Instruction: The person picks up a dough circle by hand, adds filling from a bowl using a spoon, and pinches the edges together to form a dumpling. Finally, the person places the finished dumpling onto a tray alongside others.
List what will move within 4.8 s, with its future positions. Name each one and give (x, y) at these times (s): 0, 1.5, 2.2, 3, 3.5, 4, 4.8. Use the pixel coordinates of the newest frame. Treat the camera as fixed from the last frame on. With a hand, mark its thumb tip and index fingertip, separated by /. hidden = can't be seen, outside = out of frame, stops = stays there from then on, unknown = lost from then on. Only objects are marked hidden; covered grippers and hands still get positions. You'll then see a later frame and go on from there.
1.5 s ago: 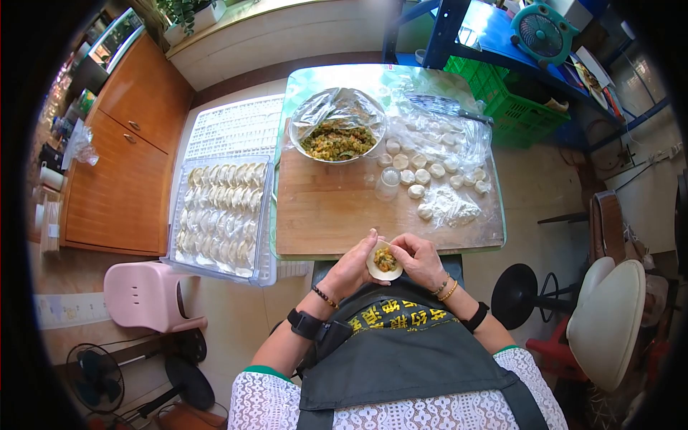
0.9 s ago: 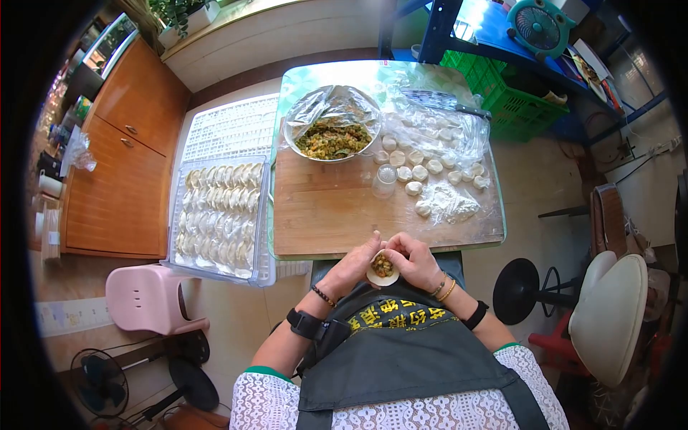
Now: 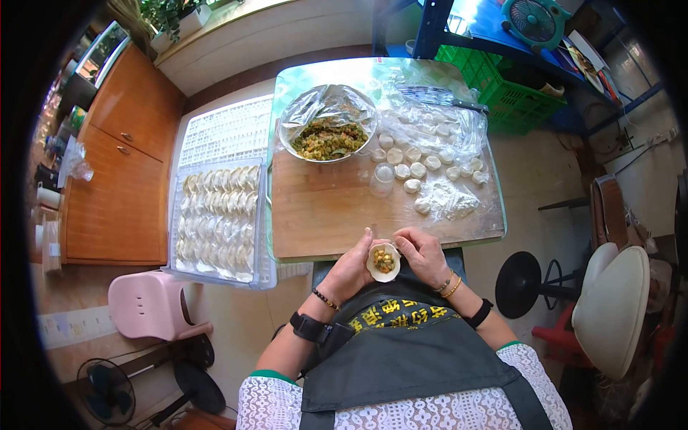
left hand: (366, 229)/(394, 243) (378, 246)/(387, 239) (388, 257)/(388, 242) (391, 265)/(392, 252) (391, 271)/(391, 247) (393, 272)/(394, 252) (397, 274)/(401, 267)
right hand: (396, 241)/(396, 239) (392, 260)/(393, 253) (397, 252)/(395, 240) (395, 260)/(397, 250) (397, 260)/(400, 256) (392, 263)/(395, 260) (392, 265)/(394, 262)

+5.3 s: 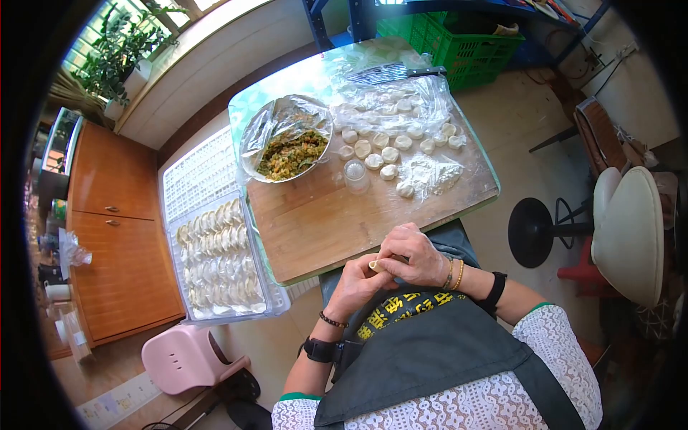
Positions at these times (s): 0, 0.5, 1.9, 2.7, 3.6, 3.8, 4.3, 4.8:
filled dumpling: (376, 266) (373, 266) (355, 271) (371, 284) (376, 291) (373, 290) (378, 282) (380, 282)
left hand: (392, 273)/(397, 262) (389, 276)/(397, 266) (354, 280)/(355, 257) (374, 294)/(373, 270) (387, 295)/(390, 273) (389, 293)/(391, 272) (384, 290)/(383, 266) (387, 290)/(386, 268)
right hand: (381, 267)/(387, 261) (373, 271)/(382, 261) (387, 284)/(385, 259) (395, 286)/(399, 279) (391, 293)/(389, 286) (387, 293)/(388, 289) (397, 288)/(395, 271) (391, 292)/(388, 275)

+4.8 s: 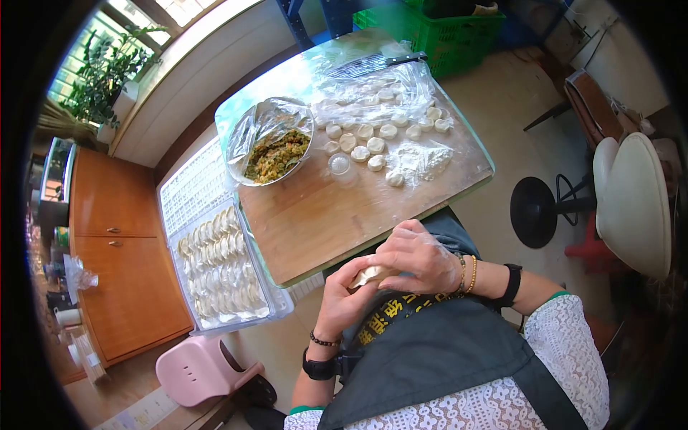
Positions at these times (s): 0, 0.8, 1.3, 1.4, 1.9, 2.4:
left hand: (380, 282)/(378, 260) (374, 283)/(374, 257) (377, 283)/(376, 259) (374, 282)/(374, 257) (375, 282)/(371, 259) (239, 280)/(240, 278)
right hand: (383, 284)/(378, 267) (377, 278)/(379, 272) (375, 283)/(370, 271) (379, 275)/(374, 259) (383, 271)/(386, 269) (369, 262)/(363, 256)

